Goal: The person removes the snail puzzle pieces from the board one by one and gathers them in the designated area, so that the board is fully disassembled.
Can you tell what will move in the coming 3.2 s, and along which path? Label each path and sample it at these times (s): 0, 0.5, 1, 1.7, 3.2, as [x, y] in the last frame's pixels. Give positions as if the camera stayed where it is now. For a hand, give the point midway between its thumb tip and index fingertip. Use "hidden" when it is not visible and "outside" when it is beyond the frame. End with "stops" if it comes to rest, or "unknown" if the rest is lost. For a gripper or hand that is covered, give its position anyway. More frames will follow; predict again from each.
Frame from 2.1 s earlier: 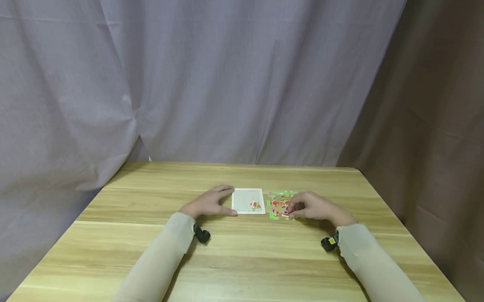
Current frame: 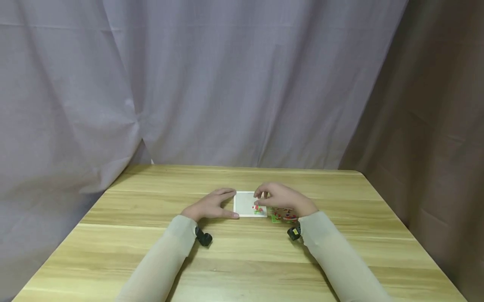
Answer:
red, white and green puzzle piece: [258, 209] [256, 208] [257, 208] [257, 208] [306, 219]
right hand: [262, 201] [263, 208] [263, 207] [264, 203] [312, 213]

